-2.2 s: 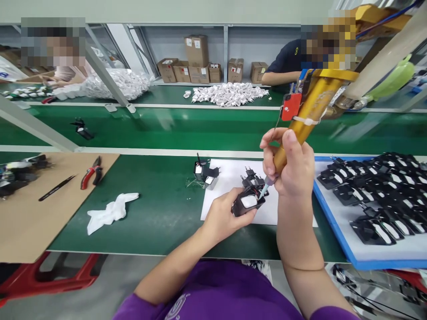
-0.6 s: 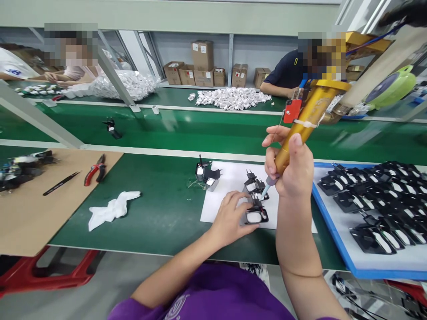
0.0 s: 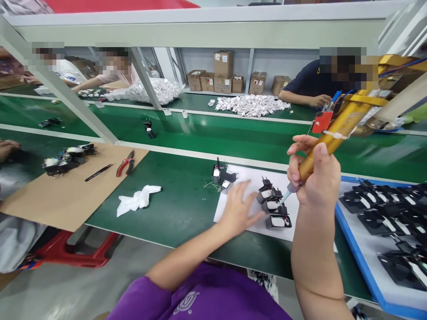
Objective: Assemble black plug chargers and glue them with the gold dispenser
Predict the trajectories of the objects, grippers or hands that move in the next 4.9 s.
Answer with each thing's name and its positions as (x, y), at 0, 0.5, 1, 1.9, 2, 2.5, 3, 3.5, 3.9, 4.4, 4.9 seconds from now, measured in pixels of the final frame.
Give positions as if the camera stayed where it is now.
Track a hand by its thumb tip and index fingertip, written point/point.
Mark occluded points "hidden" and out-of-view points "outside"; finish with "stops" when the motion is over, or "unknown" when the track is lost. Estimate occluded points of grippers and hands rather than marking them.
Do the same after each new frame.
black plug charger: (228, 180) (232, 189) (246, 209) (262, 209) (264, 209) (278, 213) (274, 210) (244, 191) stops
black plug charger: (217, 172) (217, 172) (217, 172) (217, 172) (217, 172) (217, 172) (217, 172) (217, 172) (216, 171) (214, 186) (213, 204)
left hand: (260, 211)/(256, 194) (232, 198)/(234, 181) (250, 219)/(248, 206) (266, 218)/(263, 202) (269, 217)/(265, 203) (282, 218)/(275, 208) (275, 214)/(267, 202) (246, 199)/(244, 188) (219, 177)/(216, 163) (215, 189)/(214, 180) (219, 210)/(218, 202)
right hand: (318, 141)/(297, 141) (317, 141)/(296, 140) (315, 144)/(295, 141) (318, 145)/(292, 145) (319, 145)/(292, 146) (318, 146)/(292, 151) (326, 147)/(292, 145) (318, 144)/(294, 142) (316, 142)/(294, 141) (313, 145)/(293, 143) (316, 146)/(294, 145)

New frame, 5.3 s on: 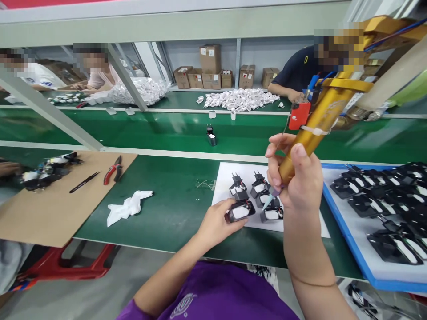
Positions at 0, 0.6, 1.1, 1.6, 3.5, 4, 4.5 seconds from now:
gold glue dispenser: (320, 123) (324, 119) (322, 117) (322, 118) (317, 112) (309, 127) (308, 126)
black plug charger: (240, 211) (253, 207) (267, 209) (270, 209) (243, 205) stops
black plug charger: (211, 137) (211, 137) (211, 137) (211, 137) (218, 160) (210, 211) (214, 212)
left hand: (243, 219)/(241, 205) (254, 215)/(250, 197) (268, 217)/(259, 208) (273, 215)/(261, 209) (219, 162)/(215, 158) (222, 220)/(226, 192) (224, 219)/(219, 207)
right hand: (296, 143)/(273, 142) (296, 141)/(278, 155) (298, 141)/(273, 146) (297, 143)/(278, 157) (298, 129)/(280, 133) (301, 134)/(278, 139) (295, 136)/(275, 141)

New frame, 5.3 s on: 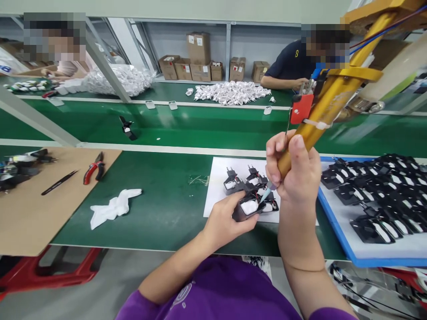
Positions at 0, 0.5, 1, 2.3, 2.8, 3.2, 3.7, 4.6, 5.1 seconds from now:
gold glue dispenser: hidden (325, 107) hidden (278, 106) (263, 95) (282, 109) (308, 121) hidden (332, 110)
black plug charger: (248, 206) (252, 206) (266, 204) (241, 168) stops
black plug charger: (128, 130) (128, 130) (128, 130) (128, 130) (159, 122) (194, 188) (217, 211) (250, 207) (261, 204)
left hand: (254, 214)/(249, 195) (257, 212)/(255, 194) (270, 210)/(263, 195) (202, 139)/(201, 135) (179, 137)/(169, 125) (201, 203)/(210, 184) (220, 218)/(216, 210) (249, 214)/(245, 195) (263, 210)/(255, 196)
right hand: (296, 134)/(277, 152) (298, 131)/(271, 136) (298, 134)/(279, 155) (300, 125)/(275, 128) (296, 122)/(275, 127) (299, 121)/(276, 124) (302, 127)/(276, 130) (299, 132)/(276, 147) (298, 132)/(272, 134)

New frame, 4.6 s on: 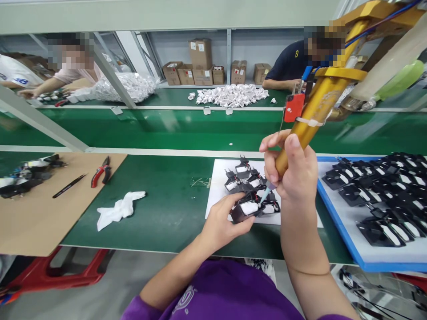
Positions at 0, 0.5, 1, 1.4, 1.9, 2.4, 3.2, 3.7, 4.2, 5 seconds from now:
gold glue dispenser: (314, 114) (313, 113) (314, 114) (311, 112) (322, 107) (348, 121) (368, 113) stops
black plug charger: (270, 207) (270, 207) (270, 207) (270, 207) (270, 207) (270, 207) (263, 204) (270, 186) (284, 194) (280, 190)
black plug charger: (240, 200) (240, 200) (240, 200) (240, 200) (240, 200) (240, 200) (240, 200) (240, 200) (242, 197) (240, 191)
black plug charger: (247, 208) (259, 205) (265, 206) (215, 178) (222, 175) (224, 178) (224, 178) (225, 178) (225, 174) (225, 169)
black plug charger: (259, 194) (259, 194) (259, 194) (259, 194) (259, 194) (259, 194) (260, 188) (261, 184) (269, 192) (269, 187)
left hand: (249, 216)/(245, 197) (264, 212)/(256, 198) (272, 211)/(263, 197) (221, 184)/(212, 174) (226, 182)/(224, 173) (232, 198)/(224, 168) (230, 194)/(224, 171) (229, 194)/(224, 172) (242, 195)/(241, 168) (254, 189)/(261, 175)
right hand: (292, 134)/(271, 148) (291, 133)/(267, 136) (294, 134)/(270, 146) (301, 124)/(273, 130) (304, 118)/(294, 122) (313, 139)/(337, 125) (265, 212)/(241, 179) (277, 200)/(252, 192) (276, 207)/(298, 183) (272, 196)/(282, 176)

